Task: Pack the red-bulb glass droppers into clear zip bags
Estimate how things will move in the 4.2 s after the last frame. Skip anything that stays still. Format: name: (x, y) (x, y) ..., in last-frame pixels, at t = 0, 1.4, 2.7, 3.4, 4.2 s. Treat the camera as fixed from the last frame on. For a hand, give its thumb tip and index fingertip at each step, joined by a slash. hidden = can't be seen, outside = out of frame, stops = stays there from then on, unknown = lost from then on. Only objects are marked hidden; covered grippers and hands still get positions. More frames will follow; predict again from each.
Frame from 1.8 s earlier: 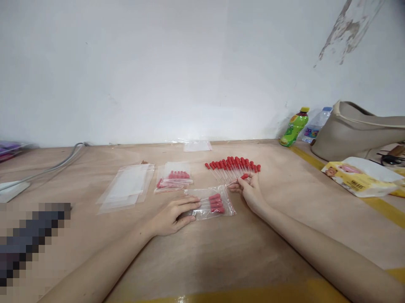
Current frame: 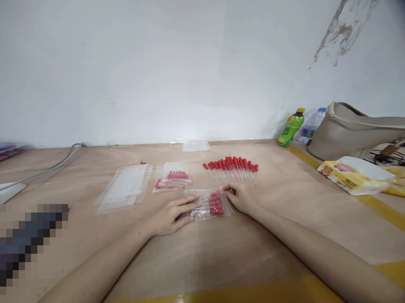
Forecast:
clear zip bag with red droppers: (208, 204) (190, 173) stops
clear zip bag: (127, 183) (127, 183) (130, 181) (201, 200) (203, 201)
red-bulb glass dropper: (210, 173) hidden (216, 164) (241, 182) (220, 195)
left hand: (192, 218)/(203, 204) (191, 216)/(199, 204) (128, 189)/(126, 190) (197, 219)/(201, 202) (193, 214)/(202, 199)
right hand: (224, 191)/(222, 193) (200, 171)/(199, 170) (219, 165)/(220, 169) (231, 187)/(248, 169) (228, 195)/(226, 192)

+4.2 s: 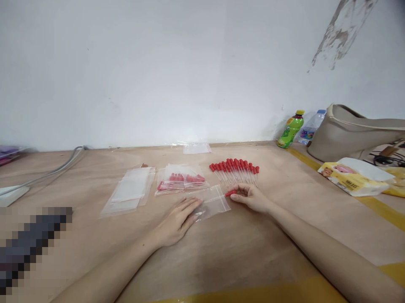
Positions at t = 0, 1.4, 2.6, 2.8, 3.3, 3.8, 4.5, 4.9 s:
red-bulb glass dropper: (222, 197) (212, 210) (213, 213) (210, 214) stops
red-bulb glass dropper: hidden hidden hidden hidden hidden (220, 171) (242, 187) (231, 197)
left hand: (196, 216)/(204, 201) (199, 222)/(204, 209) (198, 221)/(205, 212) (198, 222)/(205, 212) (199, 222)/(199, 213) (198, 221)/(196, 218) (198, 222)/(202, 204) (198, 221)/(202, 203)
right hand: (230, 197)/(228, 194) (220, 207)/(223, 208) (227, 214)/(229, 212) (224, 215)/(229, 212) (230, 187)/(227, 187) (213, 172)/(216, 171) (241, 184)/(246, 173) (241, 192)/(238, 190)

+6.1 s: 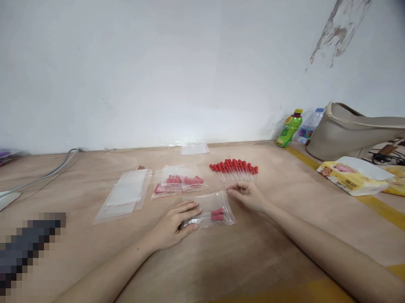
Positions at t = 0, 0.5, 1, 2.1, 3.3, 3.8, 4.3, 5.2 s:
red-bulb glass dropper: hidden hidden (219, 169) (226, 204) (207, 211) stops
red-bulb glass dropper: (216, 173) (216, 173) (216, 173) (216, 173) (216, 173) (215, 173) (240, 182) (211, 206)
right hand: (229, 191)/(226, 191) (213, 166)/(216, 165) (215, 165)/(215, 165) (233, 202)/(232, 200) (230, 190)/(228, 190) (211, 173)/(205, 167) (239, 177)/(246, 170) (222, 200)/(223, 202)

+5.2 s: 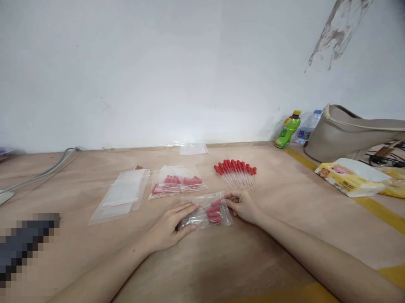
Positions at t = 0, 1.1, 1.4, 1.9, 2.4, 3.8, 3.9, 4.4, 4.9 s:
clear zip bag: (206, 210) (206, 211) (207, 211) (206, 211) (206, 211) (205, 210) (206, 210) (207, 209) (219, 201)
red-bulb glass dropper: hidden (224, 172) (237, 178) (247, 182) (229, 193) (205, 201) (205, 201) (204, 201) (215, 193)
right hand: (220, 200)/(221, 203) (221, 168)/(223, 171) (237, 172)/(242, 162) (249, 177)/(254, 172) (237, 185)/(239, 185) (216, 197)/(216, 200) (218, 197)/(216, 200) (220, 191)/(219, 191) (229, 187)/(225, 189)

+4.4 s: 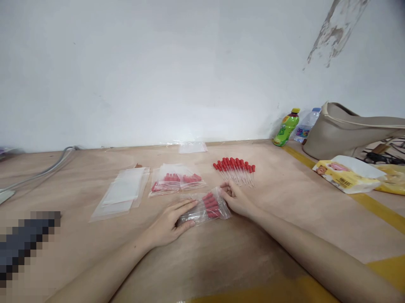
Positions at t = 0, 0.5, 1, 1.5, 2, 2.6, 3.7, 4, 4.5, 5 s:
clear zip bag with red droppers: (189, 176) (189, 176) (188, 175) (182, 172) stops
clear zip bag: (206, 206) (218, 198) (214, 167) (202, 172) stops
clear zip bag: (123, 186) (123, 186) (123, 186) (123, 186) (125, 183) (181, 176) (195, 218) (193, 215) (192, 210) (191, 208)
red-bulb glass dropper: (203, 199) (214, 191) hidden hidden hidden hidden hidden hidden hidden hidden
red-bulb glass dropper: (220, 172) (220, 172) (220, 172) (220, 172) (220, 172) (220, 164) (240, 182) (233, 186) (228, 191) (214, 201)
left hand: (193, 221)/(200, 202) (185, 204)/(188, 193) (190, 183)/(195, 180) (184, 186)/(184, 174) (136, 183)/(130, 186) (176, 194)/(181, 182) (200, 230)/(200, 210) (198, 229)/(208, 211) (202, 222)/(207, 205) (202, 219)/(205, 199)
right hand: (219, 188)/(218, 189) (227, 184)/(224, 186) (225, 164)/(223, 161) (201, 184)/(205, 192) (221, 172)/(224, 175) (224, 167)/(224, 171) (235, 182)/(244, 169) (234, 182)/(239, 176) (227, 187)/(235, 182) (222, 198)/(224, 196)

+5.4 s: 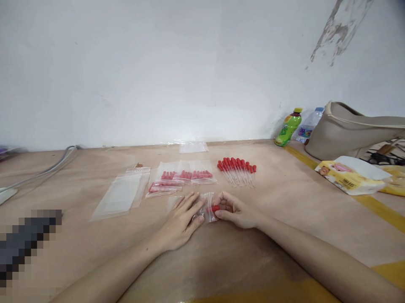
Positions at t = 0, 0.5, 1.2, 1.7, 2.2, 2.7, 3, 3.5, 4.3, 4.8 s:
clear zip bag: (194, 208) (203, 207) (203, 207) (205, 208) stops
red-bulb glass dropper: hidden hidden hidden hidden (225, 172) (238, 183) (236, 186) (222, 201) (207, 208) (207, 208)
left hand: (202, 217)/(206, 198) (196, 220)/(203, 203) (191, 222)/(196, 209) (191, 223)/(188, 219) (189, 219)/(199, 215) (191, 217)/(202, 213) (193, 218)/(202, 204) (193, 218)/(201, 202) (193, 218)/(203, 205) (193, 218)/(202, 205)
right hand: (217, 214)/(218, 208) (219, 207)/(220, 204) (218, 208)/(223, 207) (230, 183)/(232, 185) (221, 169)/(223, 172) (233, 186)/(243, 168) (232, 183)/(242, 176) (229, 201)/(231, 199) (229, 188)/(226, 185) (221, 174)/(220, 173)

